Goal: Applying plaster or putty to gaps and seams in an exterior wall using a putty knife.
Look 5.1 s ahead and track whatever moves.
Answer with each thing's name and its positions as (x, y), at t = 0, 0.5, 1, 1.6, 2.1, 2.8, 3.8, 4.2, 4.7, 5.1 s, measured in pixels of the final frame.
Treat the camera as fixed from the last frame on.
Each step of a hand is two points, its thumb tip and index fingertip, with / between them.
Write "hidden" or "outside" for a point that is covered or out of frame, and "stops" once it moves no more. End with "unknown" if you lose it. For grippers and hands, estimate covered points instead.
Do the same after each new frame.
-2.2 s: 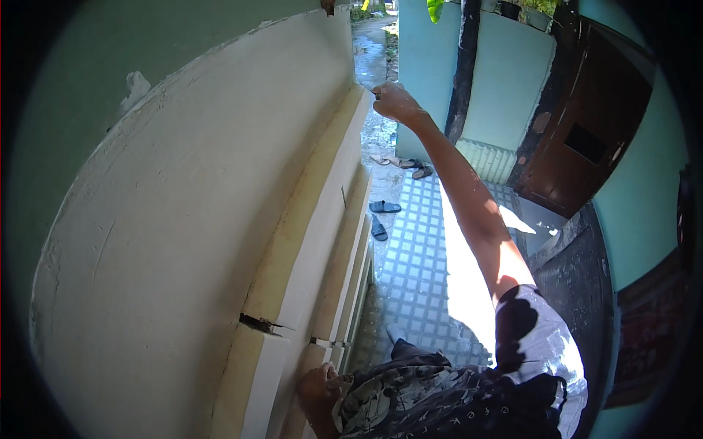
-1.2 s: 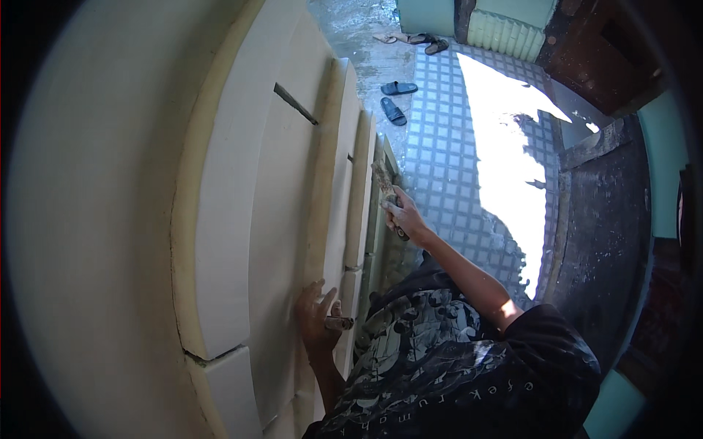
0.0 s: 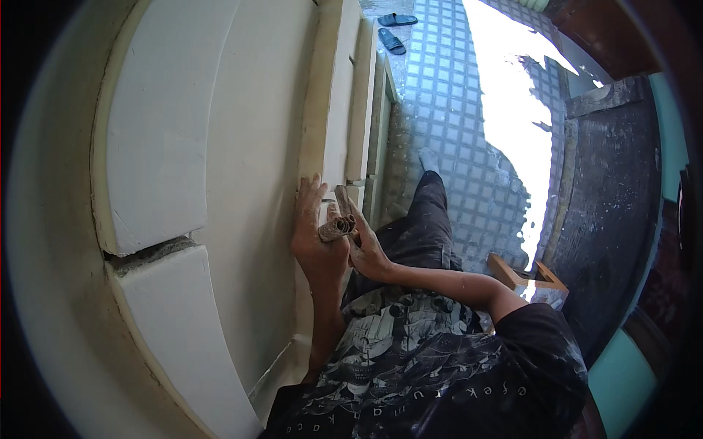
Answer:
narrow putty knife with dark handle: (347, 211) (346, 182) (347, 141) (358, 95) (368, 13) (378, 112) (355, 196) (358, 194) (358, 149) (366, 80)
scraper with tubular metal handle: (335, 228) (341, 229) (346, 238) (339, 250) (339, 259) (321, 242) (343, 222) (351, 222) (353, 236) (350, 257)
left hand: (328, 209)/(320, 185) (334, 211)/(328, 186) (336, 215)/(333, 194) (324, 228)/(320, 214) (321, 238)/(314, 229) (317, 221)/(312, 207) (331, 209)/(329, 195) (337, 207)/(335, 198) (342, 219)/(337, 204) (339, 233)/(333, 222)
right hand: (344, 236)/(348, 195) (341, 197)/(346, 159) (348, 138)/(354, 109) (355, 88)/(352, 70) outside (372, 103)/(363, 90) (355, 214)/(351, 188) (354, 206)/(349, 181) (357, 146)/(353, 126) (364, 78)/(362, 61)

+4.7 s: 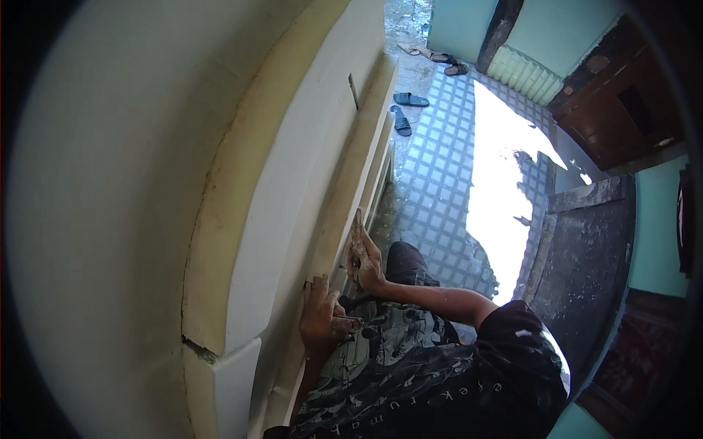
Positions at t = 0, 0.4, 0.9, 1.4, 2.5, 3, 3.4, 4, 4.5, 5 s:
narrow putty knife with dark handle: (357, 244) (376, 180) (387, 143) (427, 170) (367, 270) (362, 271) (386, 233) (358, 264) (377, 150) (384, 136)
scraper with tubular metal handle: (344, 323) (336, 336) (337, 329) (346, 318) (308, 368) (305, 362) (317, 335) (341, 275) stops
left hand: (336, 306)/(335, 295) (329, 314)/(326, 305) (334, 316)/(323, 296) (342, 306)/(333, 298) (317, 354)/(318, 344) (315, 344)/(316, 336) (326, 312)/(329, 304) (336, 248)/(339, 249) (328, 257)/(339, 255) (333, 261)/(341, 245)
right hand: (357, 242)/(356, 221) (375, 179)/(377, 160) (390, 137)/(383, 126) (415, 169)/(415, 155) (359, 283)/(365, 263) (357, 283)/(356, 273) (385, 228)/(377, 231) (358, 265)/(353, 261) (380, 144)/(368, 157) (384, 128)/(376, 139)

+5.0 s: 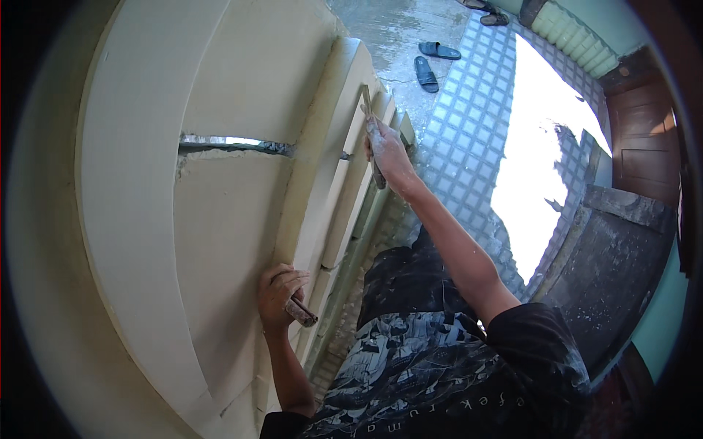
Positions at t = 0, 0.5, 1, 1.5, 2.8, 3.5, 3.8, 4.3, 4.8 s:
narrow putty knife with dark handle: (372, 132) (393, 242) (375, 276) (393, 346) (317, 387) (288, 390) (288, 385) (291, 375) (298, 341)
scraper with tubular metal handle: (299, 311) (305, 345) (283, 391) (279, 397) (277, 416) (278, 409) stops
left hand: (297, 286)/(301, 278) (301, 324)/(294, 324) (286, 378)/(279, 371) (277, 384)/(275, 385) (274, 407)/(276, 409) (272, 403)/(270, 399) stops
right hand: (370, 124)/(364, 133) (385, 248)/(382, 227) (364, 280)/(367, 266) (383, 346)/(387, 343) (312, 390)/(314, 380) (283, 394)/(285, 380) (285, 388)/(287, 374) (293, 374)/(287, 372) (299, 341)/(294, 343)

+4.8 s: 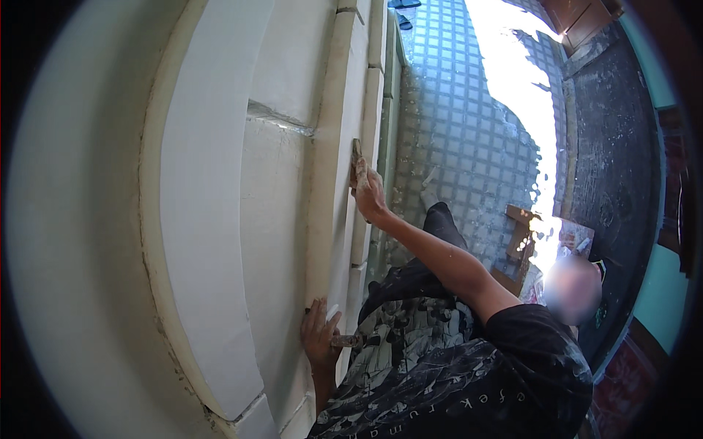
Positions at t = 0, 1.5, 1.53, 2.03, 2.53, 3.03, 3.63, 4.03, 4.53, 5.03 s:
narrow putty knife with dark handle: (358, 170) (367, 77) (369, 70) (365, 151) (378, 209) (374, 271) (356, 277) (361, 281) (375, 234) (385, 170)
scraper with tubular metal handle: (351, 341) (342, 283) (343, 283) (346, 286) (350, 325) (341, 365) (349, 362) (351, 359) (333, 353) (317, 329)
left hand: (333, 325)/(336, 316) (324, 265)/(330, 255) (325, 264)/(330, 255) (329, 264)/(334, 260) (339, 298)/(346, 299) (333, 346)/(337, 345) (341, 349)/(346, 348) (342, 348)/(346, 345) (340, 334)/(333, 323) (329, 299)/(312, 286)
right hand: (361, 163)/(352, 184) (368, 61)/(359, 85) (370, 48)/(362, 73) (365, 141)/(365, 165) (367, 200)/(367, 202) (368, 281)/(371, 247) (349, 282)/(352, 248) (354, 288)/(356, 256) (362, 233)/(351, 199) (376, 177)/(377, 145)

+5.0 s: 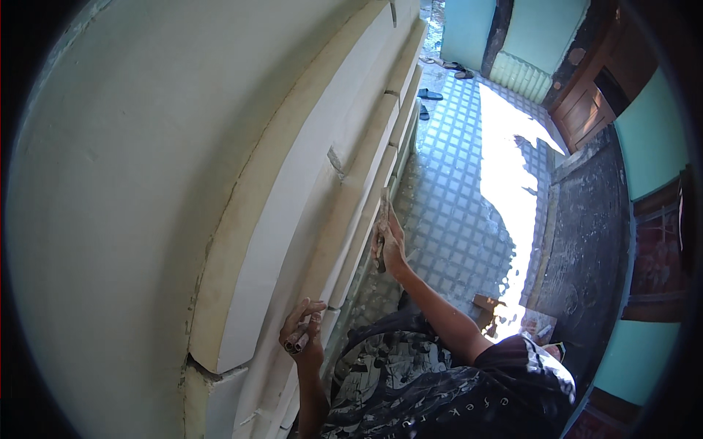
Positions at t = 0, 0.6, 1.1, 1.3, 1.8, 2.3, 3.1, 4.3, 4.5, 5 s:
narrow putty knife with dark handle: (382, 228) (362, 247) (365, 255) (383, 269) (364, 267) (373, 226) (398, 160) (387, 249) (383, 266) (362, 287)
scraper with tubular metal handle: (297, 338) (307, 335) (305, 344) (303, 343) (280, 334) (321, 327) (344, 305) (338, 308) (327, 324) (315, 366)
left hand: (314, 315)/(305, 298) (320, 313)/(319, 303) (321, 323)/(323, 318) (321, 323)/(322, 319) (304, 311)/(301, 312) (335, 304)/(341, 304) (345, 294)/(348, 282) (351, 289)/(354, 282) (338, 295)/(339, 294) (322, 346)/(321, 340)
right hand: (374, 231)/(381, 207) (363, 257)/(361, 234) (368, 265)/(365, 243) (380, 278)/(379, 258) (361, 275)/(361, 256) (373, 233)/(376, 208) (394, 166)/(396, 153) (383, 259)/(371, 247) (380, 276)/(377, 270) (356, 299)/(356, 294)

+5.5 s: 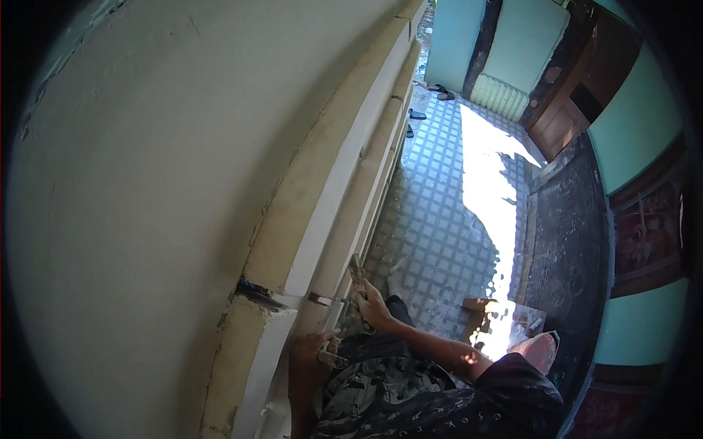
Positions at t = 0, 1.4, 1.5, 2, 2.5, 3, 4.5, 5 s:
narrow putty knife with dark handle: (359, 283) (375, 274) (394, 232) (393, 271) (397, 219) (421, 136) (405, 186) (395, 220)
scraper with tubular metal handle: (331, 359) (326, 321) (334, 318) (351, 275) (342, 275) (342, 278) (348, 269) (346, 254)
left hand: (331, 344)/(334, 332) (334, 307)/(332, 295) (341, 303)/(339, 291) (356, 269)/(356, 255) (345, 268)/(348, 257) (348, 265)/(350, 263) (359, 267)/(356, 260) (354, 254)/(341, 262)
right hand: (353, 290)/(352, 287) (368, 272)/(368, 275) (392, 229)/(383, 228) (383, 272)/(379, 273) (393, 217)/(386, 219) (412, 136)/(409, 133) (398, 193)/(401, 183) (384, 238)/(384, 231)

